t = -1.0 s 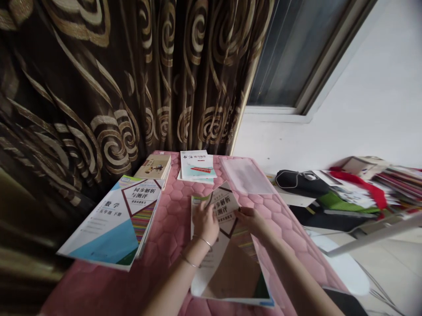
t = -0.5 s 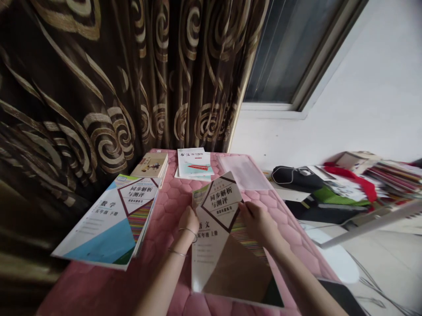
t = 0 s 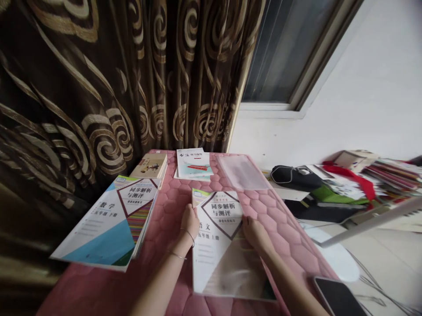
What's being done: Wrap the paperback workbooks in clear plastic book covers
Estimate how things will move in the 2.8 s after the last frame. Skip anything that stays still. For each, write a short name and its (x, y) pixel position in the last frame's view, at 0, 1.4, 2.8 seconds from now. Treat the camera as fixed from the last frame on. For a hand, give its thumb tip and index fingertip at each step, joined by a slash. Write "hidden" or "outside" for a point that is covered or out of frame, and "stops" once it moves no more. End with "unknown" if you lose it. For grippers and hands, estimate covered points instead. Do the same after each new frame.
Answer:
white and tan Chinese workbook in a clear plastic cover: (225, 240) (217, 240) (215, 242)
left hand: (194, 207)/(195, 208) (186, 218)/(191, 204) (230, 215)/(228, 202)
right hand: (244, 217)/(242, 224) (240, 221)/(233, 213) (235, 221)/(230, 212)

